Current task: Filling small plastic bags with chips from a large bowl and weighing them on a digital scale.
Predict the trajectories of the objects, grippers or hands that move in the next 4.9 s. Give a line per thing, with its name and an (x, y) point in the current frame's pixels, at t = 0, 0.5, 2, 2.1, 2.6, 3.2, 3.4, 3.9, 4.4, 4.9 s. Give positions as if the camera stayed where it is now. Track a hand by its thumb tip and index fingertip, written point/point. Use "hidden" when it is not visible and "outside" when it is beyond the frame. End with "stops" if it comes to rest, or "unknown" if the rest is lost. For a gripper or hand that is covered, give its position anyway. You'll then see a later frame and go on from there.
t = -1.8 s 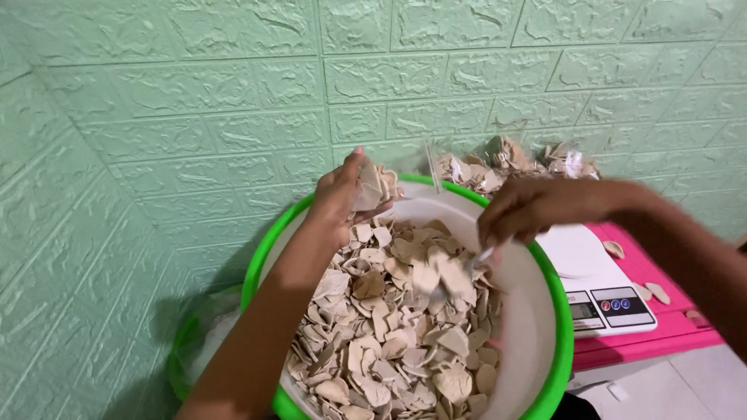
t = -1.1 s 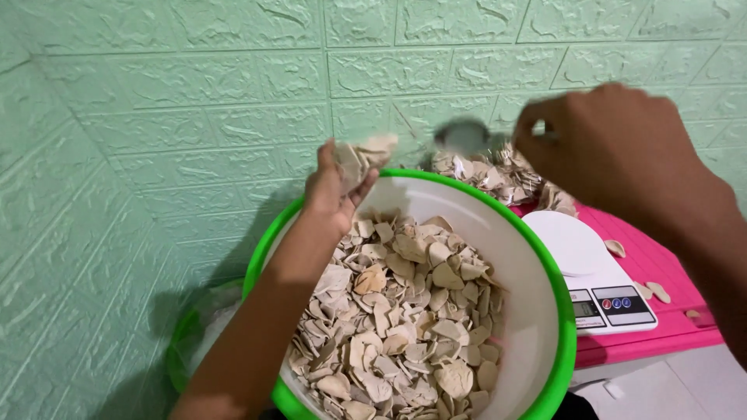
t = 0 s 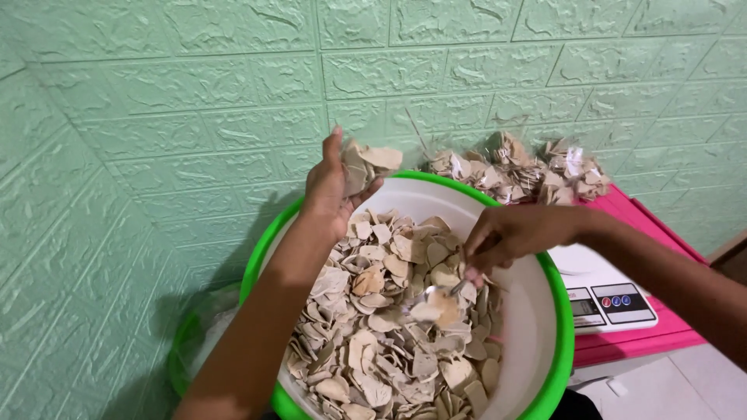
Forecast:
metal spoon: (455, 289) (481, 151) (460, 110) (460, 112) (520, 98) (631, 197) (608, 222) (621, 205) (618, 189) (574, 203)
small clear plastic bag of chips: (372, 163) (388, 178) (398, 162) (401, 161) (454, 170) (576, 235) (571, 241) (568, 243) (568, 243) (558, 243)
left hand: (338, 127)/(357, 155) (364, 140)/(383, 173) (415, 174)/(393, 167) (410, 169)/(393, 167) (438, 175)/(416, 124) (415, 169)/(424, 146) (411, 169)/(421, 152) (408, 173)/(420, 161) stops
right hand: (477, 270)/(476, 283) (502, 136)/(499, 145) (432, 176)/(459, 157) (434, 176)/(463, 158) (470, 159)/(509, 148) (593, 229)/(618, 231) (586, 242)/(603, 244) (640, 226)/(624, 230) (638, 211)/(617, 216) (562, 236)/(578, 230)

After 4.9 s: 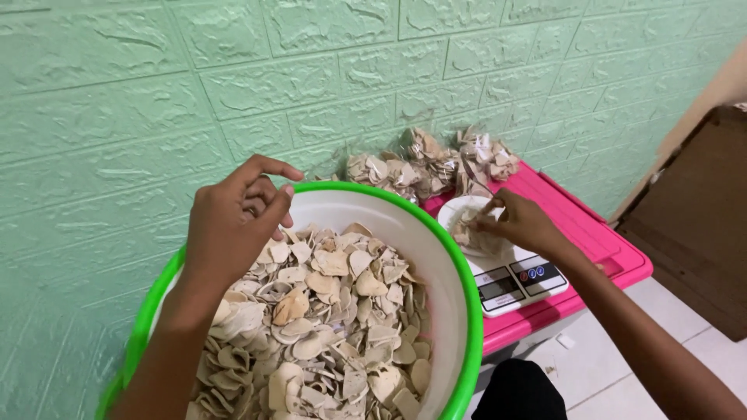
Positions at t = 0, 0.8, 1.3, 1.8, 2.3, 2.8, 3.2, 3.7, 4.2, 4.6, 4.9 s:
metal spoon: (481, 189) (432, 165) (409, 191) (405, 191) (408, 193) (393, 203) (318, 239) (318, 273) (369, 187) (354, 187) (336, 290)
small clear plastic bag of chips: (474, 230) (425, 186) stops
small clear plastic bag of chips: hidden hidden hidden hidden (156, 391) (130, 223) (292, 203) (300, 228) (301, 208) (297, 211) (170, 184)
left hand: (284, 194)/(296, 182) (281, 193)/(296, 183) (17, 159)/(18, 146) (182, 409)/(148, 392) (151, 403)/(143, 404) (107, 225)/(81, 209) (287, 180)/(300, 176) (292, 187)/(313, 184) (211, 151)/(285, 162) (264, 166)/(274, 156) (98, 164)/(129, 160)
right hand: (475, 223)/(490, 213) (431, 207)/(441, 183) (407, 241)/(408, 217) (412, 247)/(409, 221) (414, 245)/(410, 221) (392, 213)/(392, 216) (304, 219)/(290, 191) (332, 262)/(312, 245) (338, 207)/(298, 164) (327, 214)/(290, 180) (348, 283)/(334, 261)

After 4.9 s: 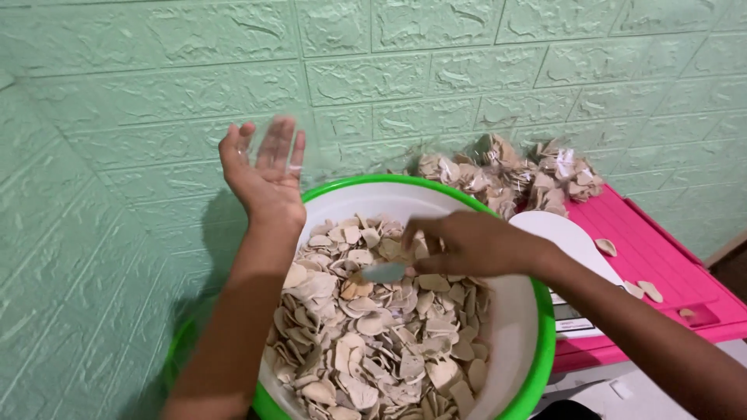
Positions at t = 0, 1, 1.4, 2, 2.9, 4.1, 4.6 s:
metal spoon: (409, 271) (332, 290) (407, 230) (383, 130) (389, 360) (398, 153) (467, 308)
small clear plastic bag of chips: (278, 152) (301, 149) (319, 162) (317, 171) (297, 164) (349, 178) (312, 168)
left hand: (230, 126)/(248, 127) (256, 123)/(278, 124) (280, 131)/(299, 132) (276, 157)/(302, 149) (260, 147)/(279, 138) (312, 157)/(348, 169) (266, 152)/(290, 154)
right hand: (422, 265)/(408, 244) (340, 292)/(328, 288) (431, 226)/(412, 221) (423, 130)/(402, 127) (400, 354)/(388, 358) (435, 152)/(414, 144) (489, 290)/(487, 303)

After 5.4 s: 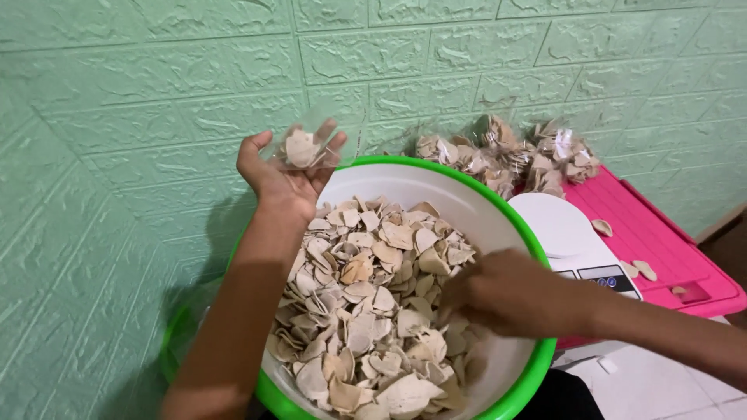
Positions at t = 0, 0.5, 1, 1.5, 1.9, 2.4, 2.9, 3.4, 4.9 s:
metal spoon: (449, 327) (443, 357) (443, 330) (436, 154) (433, 131) (426, 239) (420, 344) (453, 293) (458, 189)
small clear plastic bag of chips: (309, 146) (316, 150) (336, 155) (336, 158) (304, 149) (309, 150) (322, 157) (331, 162) (348, 171)
left hand: (266, 132)/(292, 128) (276, 138)/(304, 125) (295, 136)/(323, 129) (307, 136)/(340, 129) (260, 144)/(287, 127) (261, 135)/(287, 123) (282, 132)/(308, 126) (295, 134)/(320, 130) (323, 145)/(360, 140)
right hand: (465, 315)/(456, 322) (464, 344)/(443, 358) (476, 307)/(454, 320) (484, 138)/(459, 149) (461, 137)/(442, 122) (424, 325)/(416, 324) (438, 334)/(428, 337) (473, 283)/(461, 282) (507, 170)/(480, 179)

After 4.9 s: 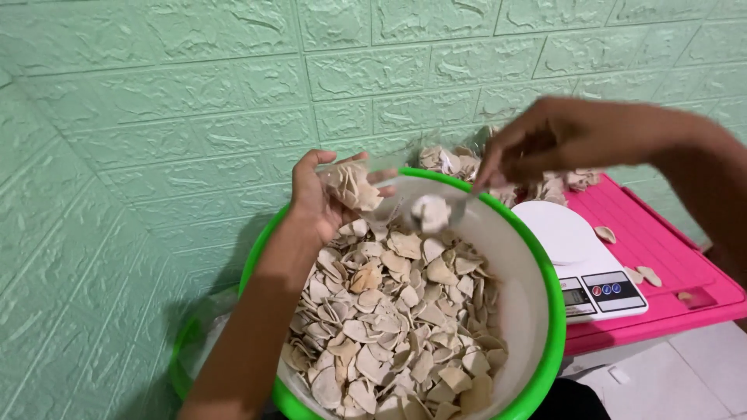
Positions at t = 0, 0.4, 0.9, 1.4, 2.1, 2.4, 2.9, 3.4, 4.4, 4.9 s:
metal spoon: (465, 201) (430, 153) (475, 317) (464, 359) (474, 200) (429, 177) (466, 279) (451, 349) (475, 267) (438, 181)
small clear plastic bag of chips: (356, 184) (370, 183) (340, 172) (345, 176) (360, 188) (374, 194) (336, 169) (344, 175) (358, 187) (376, 190)
left hand: (332, 160)/(367, 155) (333, 161)/(361, 174) (301, 151)/(327, 152) (307, 161)/(340, 160) (329, 162)/(363, 164) (342, 163)/(367, 176) (300, 145)/(330, 141) (309, 151)/(342, 147) (330, 161)/(365, 161) (342, 164)/(367, 180)
right hand: (511, 182)/(485, 190) (459, 150)/(445, 146) (487, 313)/(486, 313) (480, 350)/(470, 355) (515, 184)/(499, 196) (461, 168)/(450, 169) (487, 262)/(481, 264) (462, 342)/(452, 340) (510, 245)/(497, 253) (469, 168)/(459, 169)

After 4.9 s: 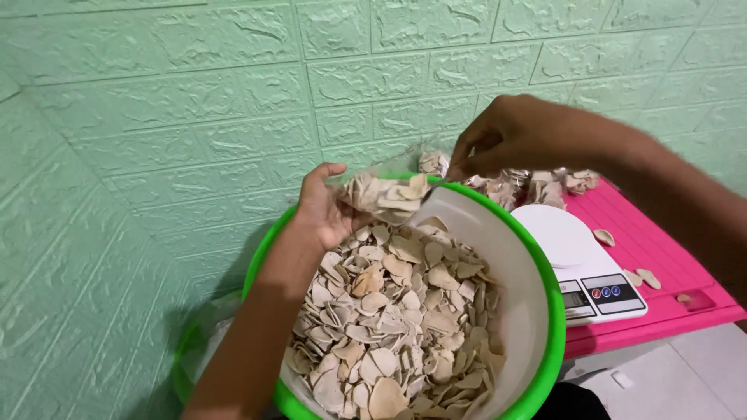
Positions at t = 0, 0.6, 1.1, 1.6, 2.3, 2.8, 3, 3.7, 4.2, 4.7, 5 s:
metal spoon: (434, 186) (383, 143) (431, 127) (450, 119) (460, 112) (466, 101) (462, 103) (632, 78) (612, 184) (644, 194) (639, 197)
small clear plastic bag of chips: (373, 194) (352, 171) (415, 191) (399, 163) (404, 174) (407, 181) (411, 186) (548, 159) (555, 235) stops
left hand: (340, 168)/(365, 184) (308, 158)/(333, 163) (413, 204)/(406, 173) (407, 180)/(383, 166) (408, 177)/(393, 163) (404, 178)/(389, 155) (413, 181)/(400, 146) (399, 177)/(401, 152) (401, 180)/(406, 161) (400, 180)/(408, 165) (400, 181)/(409, 167)
right hand: (465, 172)/(455, 173) (409, 179)/(399, 137) (436, 157)/(435, 143) (418, 182)/(441, 167) (419, 178)/(453, 163) (424, 166)/(460, 156) (426, 162)/(461, 154) (567, 137)/(594, 131) (587, 220)/(599, 222) (643, 212)/(620, 218) (648, 216)/(619, 222)

